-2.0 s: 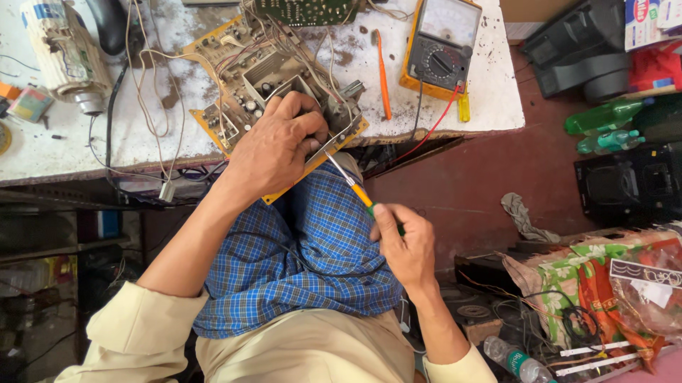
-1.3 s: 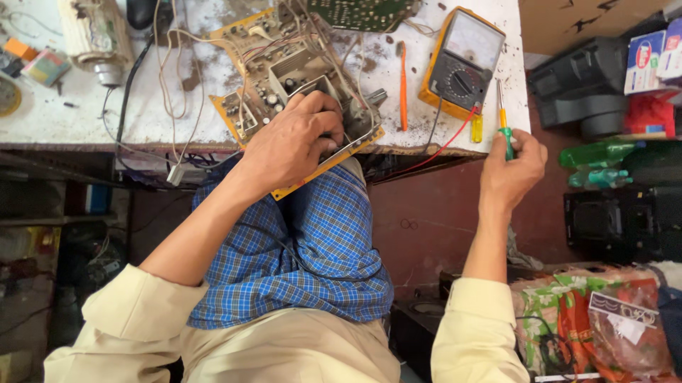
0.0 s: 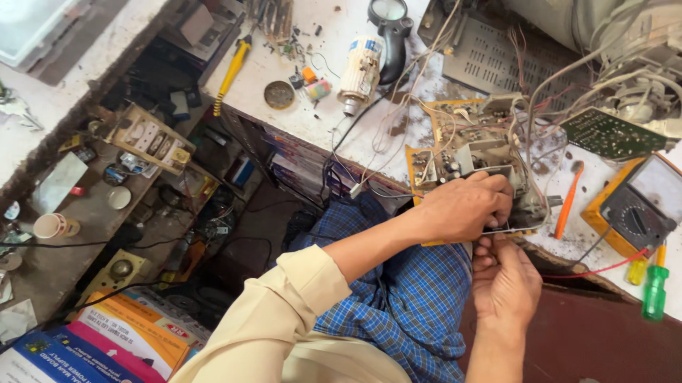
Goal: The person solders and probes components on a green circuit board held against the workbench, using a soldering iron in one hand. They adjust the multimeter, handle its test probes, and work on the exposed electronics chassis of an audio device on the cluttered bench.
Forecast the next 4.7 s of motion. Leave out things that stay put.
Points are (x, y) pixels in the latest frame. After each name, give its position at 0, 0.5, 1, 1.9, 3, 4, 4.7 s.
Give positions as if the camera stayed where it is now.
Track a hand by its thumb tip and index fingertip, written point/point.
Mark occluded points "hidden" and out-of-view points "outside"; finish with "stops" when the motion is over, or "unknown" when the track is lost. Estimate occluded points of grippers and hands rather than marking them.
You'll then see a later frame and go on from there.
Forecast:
large green circuit board: (477, 165) (478, 166) (477, 166) (474, 164) (470, 166) (484, 179) (465, 196)
left hand: (490, 227)/(498, 221) (488, 224)/(508, 216) (493, 224)/(509, 214) (482, 233)/(502, 222) (304, 126)/(308, 119) (481, 231)/(507, 230) (421, 174)/(436, 133)
right hand: (500, 236)/(497, 235) (499, 238)/(499, 234) (503, 236)/(502, 233) (506, 243)/(506, 242) (375, 157)/(379, 152) (564, 297)/(560, 292) (597, 283)/(590, 248)

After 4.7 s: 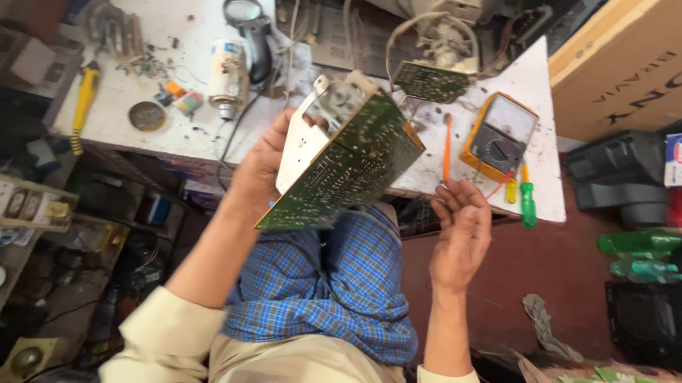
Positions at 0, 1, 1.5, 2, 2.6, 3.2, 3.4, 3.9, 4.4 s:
large green circuit board: (343, 165) (351, 129) (364, 135) (360, 136) stops
yellow soldering iron: (87, 87) (84, 85) (166, 123) (416, 194) (375, 177) (371, 181) stops
left hand: (304, 156)/(303, 115) (289, 138)/(292, 113) (307, 137)/(314, 119) (305, 138)/(309, 115) (305, 143)/(307, 119) stops
right hand: (473, 208)/(465, 182) (91, 136)/(64, 104) (212, 141)/(230, 135) (429, 199)/(425, 201) (390, 177)/(385, 180) (386, 179)/(378, 185) (385, 178)/(377, 185) (387, 183)/(380, 185) (384, 184)/(376, 189)

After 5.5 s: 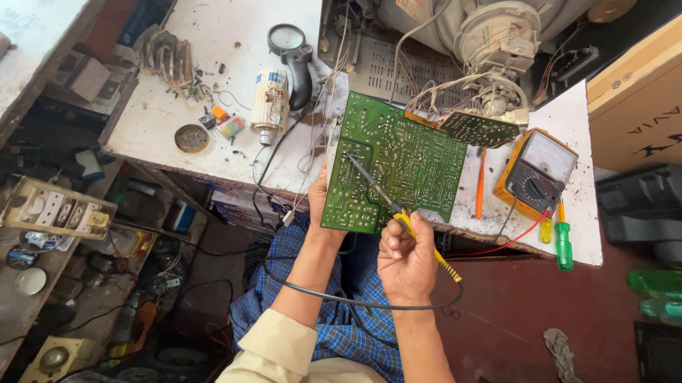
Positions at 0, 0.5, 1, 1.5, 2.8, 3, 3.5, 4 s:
left hand: (342, 174)/(342, 147) (344, 175)/(343, 148) (330, 163)/(344, 147) (332, 161)/(347, 148) (332, 163)/(348, 152) (336, 165)/(345, 148) (343, 177)/(340, 142) (343, 177)/(339, 143)

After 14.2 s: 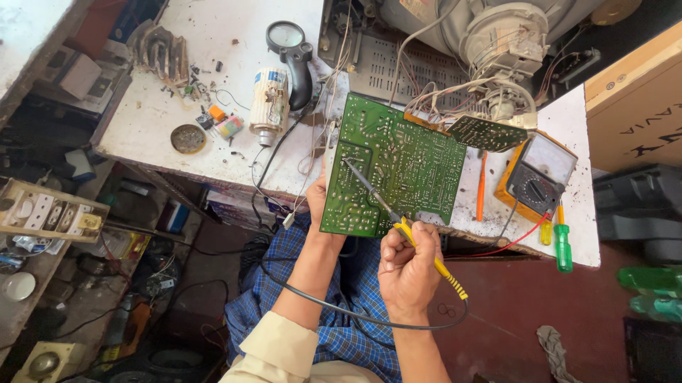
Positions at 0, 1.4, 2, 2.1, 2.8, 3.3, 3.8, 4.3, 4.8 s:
large green circuit board: (391, 167) (391, 170) (365, 168) (368, 166) (395, 161) (402, 164) (396, 167) (389, 167) (388, 167)
yellow soldering iron: (402, 226) (418, 236) (486, 277) (484, 278) (234, 146) (222, 138) (413, 221) (403, 224) (395, 226)
left hand: (342, 175)/(341, 147) (339, 174)/(348, 157) (315, 173)/(328, 165) (317, 172)/(330, 164) (334, 161)/(351, 151) (349, 177)/(364, 169) (342, 164)/(356, 154) (334, 168)/(347, 159) (325, 164)/(347, 158)
right hand: (421, 226)/(414, 232) (439, 239)/(428, 245) (500, 281)/(485, 284) (501, 281)/(487, 283) (220, 137)/(233, 149) (199, 124)/(214, 138) (432, 221)/(424, 227) (421, 224)/(412, 234) (412, 226)/(403, 230)

